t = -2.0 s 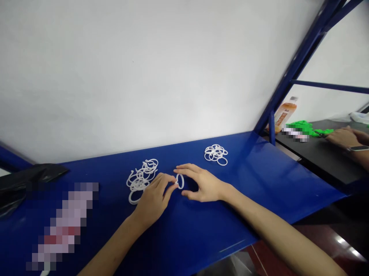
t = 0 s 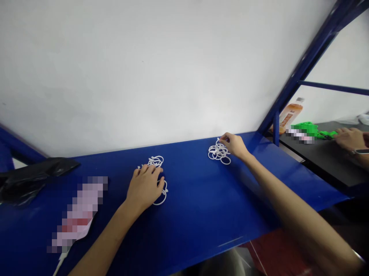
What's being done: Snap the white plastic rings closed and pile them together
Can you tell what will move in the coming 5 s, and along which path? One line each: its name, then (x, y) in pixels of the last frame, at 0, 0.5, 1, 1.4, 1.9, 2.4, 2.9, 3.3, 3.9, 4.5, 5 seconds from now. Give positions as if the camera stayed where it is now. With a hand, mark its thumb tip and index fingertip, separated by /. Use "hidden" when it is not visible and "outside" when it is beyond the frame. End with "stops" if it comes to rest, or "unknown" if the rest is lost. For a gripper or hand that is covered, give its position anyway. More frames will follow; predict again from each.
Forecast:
white plastic ring: hidden hidden (172, 169) (183, 174) (187, 180) (196, 164) (186, 181) (179, 176) (187, 171) (190, 193) (196, 154)
white plastic ring: hidden hidden hidden hidden hidden (184, 180) (180, 182) (176, 180) stops
left hand: (162, 176)/(162, 172) (165, 176)/(169, 172) (172, 176)/(176, 170) (180, 182)/(183, 170) (182, 183)/(183, 182) (184, 187)/(183, 189) (183, 182)/(185, 174) (177, 175)/(172, 179) (177, 175)/(176, 166) (180, 184)/(181, 187) (179, 181)/(177, 172)
right hand: (220, 141)/(220, 141) (219, 140)/(218, 142) (199, 153)/(195, 154) (186, 171)/(182, 171) (186, 174)/(184, 175) (196, 159)/(196, 160) (187, 178)/(185, 177) (185, 182)/(183, 172) (188, 174)/(184, 170) (188, 187)/(186, 188) (199, 157)/(196, 154)

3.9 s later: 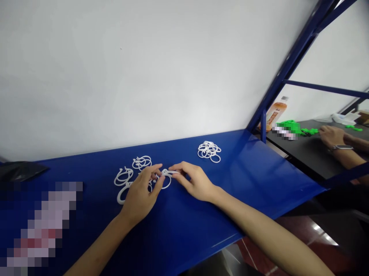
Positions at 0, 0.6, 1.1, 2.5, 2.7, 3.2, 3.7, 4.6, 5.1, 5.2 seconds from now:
white plastic ring: (171, 172) (174, 196) (182, 153) (203, 144) (202, 143) (198, 143) stops
white plastic ring: (165, 181) (165, 181) (165, 181) (165, 181) (165, 181) (167, 179) (173, 189) (172, 194) (173, 193) (174, 182)
left hand: (163, 176)/(162, 166) (165, 186)/(166, 189) (165, 182)/(164, 173) (166, 185)/(166, 173) (167, 185)/(166, 173) (168, 183)/(166, 170) (167, 182)/(170, 181) (168, 183)/(167, 188) (169, 184)/(169, 189) (170, 183)/(171, 184)
right hand: (174, 175)/(170, 171) (173, 189)/(172, 190) (187, 156)/(184, 153) (205, 143)/(202, 143) (204, 142)/(202, 143) (183, 163)/(179, 160) (175, 181)/(171, 182) (172, 188)/(171, 189) (173, 188)/(172, 189) (172, 186)/(173, 184)

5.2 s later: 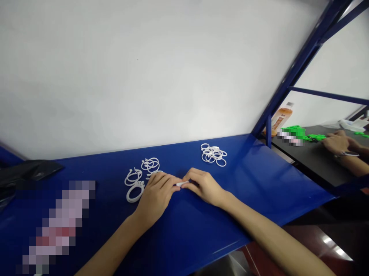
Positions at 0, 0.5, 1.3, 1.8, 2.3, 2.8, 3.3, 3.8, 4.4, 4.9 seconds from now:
white plastic ring: (182, 184) (205, 147) (199, 148) (199, 148) (199, 148) (199, 148) (199, 148) (199, 148) hidden hidden
white plastic ring: hidden hidden hidden (176, 180) (175, 184) (178, 188) (180, 185) (179, 194) (199, 151) (202, 148)
left hand: (178, 185)/(179, 186) (161, 176)/(162, 173) (159, 179)/(165, 174) (175, 187)/(179, 185) (172, 180)/(173, 178) (175, 183)/(175, 183) (176, 182)/(178, 180) (174, 181)/(174, 187) (172, 182)/(168, 172) (171, 182)/(168, 178)
right hand: (181, 188)/(181, 186) (208, 149)/(205, 151) (185, 173)/(182, 172) (181, 183)/(179, 183) (181, 189)/(176, 185) (173, 202)/(173, 180) (180, 183)/(178, 180) (179, 188)/(177, 192) (198, 152)/(196, 154) (201, 154)/(200, 157)

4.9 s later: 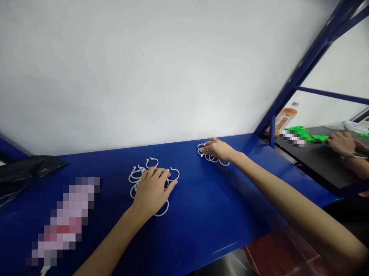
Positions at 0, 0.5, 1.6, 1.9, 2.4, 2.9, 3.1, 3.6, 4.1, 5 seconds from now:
white plastic ring: (173, 175) (173, 175) (186, 190) (185, 194) (184, 194) (187, 188) (185, 180) (182, 179) (202, 154) (202, 156)
white plastic ring: (152, 163) (152, 163) (152, 163) (152, 163) (152, 163) (152, 163) (152, 163) (152, 163) (153, 162) (187, 177)
left hand: (175, 180)/(171, 176) (177, 181)/(172, 175) (182, 185)/(182, 184) (181, 184)/(180, 187) (180, 184)/(178, 191) (184, 186)/(183, 175) (184, 186)/(181, 177) (181, 183)/(182, 179) (157, 169)/(152, 165) (183, 185)/(185, 184)
right hand: (205, 153)/(203, 156) (199, 161)/(196, 161) (186, 185)/(184, 187) (186, 187)/(182, 189) (186, 187)/(181, 188) (188, 182)/(184, 181) (189, 179)/(187, 179) (191, 179)/(188, 178) (205, 157)/(205, 157) (190, 176)/(192, 176)

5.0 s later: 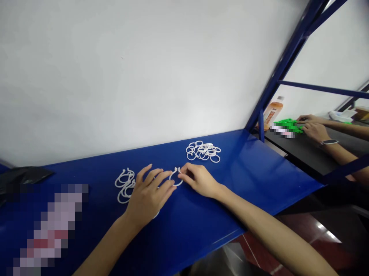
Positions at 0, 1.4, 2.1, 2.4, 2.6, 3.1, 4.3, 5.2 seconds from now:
white plastic ring: (176, 177) (178, 176) (202, 154) (198, 157) (198, 161) stops
white plastic ring: hidden hidden hidden hidden hidden hidden (174, 183) (183, 182)
left hand: (172, 185)/(174, 184) (177, 183)/(173, 190) (157, 180)/(156, 178) (156, 179)/(153, 179) (153, 179)/(152, 178) (155, 191)/(153, 188) (173, 193)/(173, 182) (165, 182)/(165, 182)
right hand: (179, 176)/(181, 176) (180, 176)/(176, 173) (200, 156)/(200, 155) (203, 156)/(202, 155) (204, 156)/(202, 155) (203, 154)/(199, 153) (179, 184)/(174, 183) (186, 175)/(181, 176)

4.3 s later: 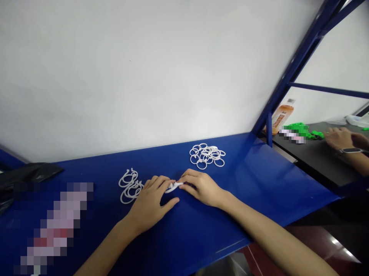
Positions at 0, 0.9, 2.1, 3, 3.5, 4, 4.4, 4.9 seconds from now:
white plastic ring: (176, 186) (185, 185) (176, 186) (173, 197) (213, 159) (211, 161) hidden hidden
white plastic ring: (171, 189) (173, 183) (171, 187) (171, 187) (171, 187) (171, 187) (171, 186) (180, 192)
left hand: (175, 196)/(175, 184) (167, 184)/(167, 184) (169, 185)/(169, 187) (172, 187)/(173, 186) (174, 193)/(168, 178) (171, 191)/(169, 179) (173, 190)/(170, 178) (176, 189)/(179, 182)
right hand: (181, 187)/(176, 185) (188, 178)/(183, 179) (180, 190)/(174, 187) (175, 193)/(177, 195) (213, 157)/(214, 162) (211, 158)/(215, 161) (195, 165)/(196, 165) (182, 185)/(179, 185)

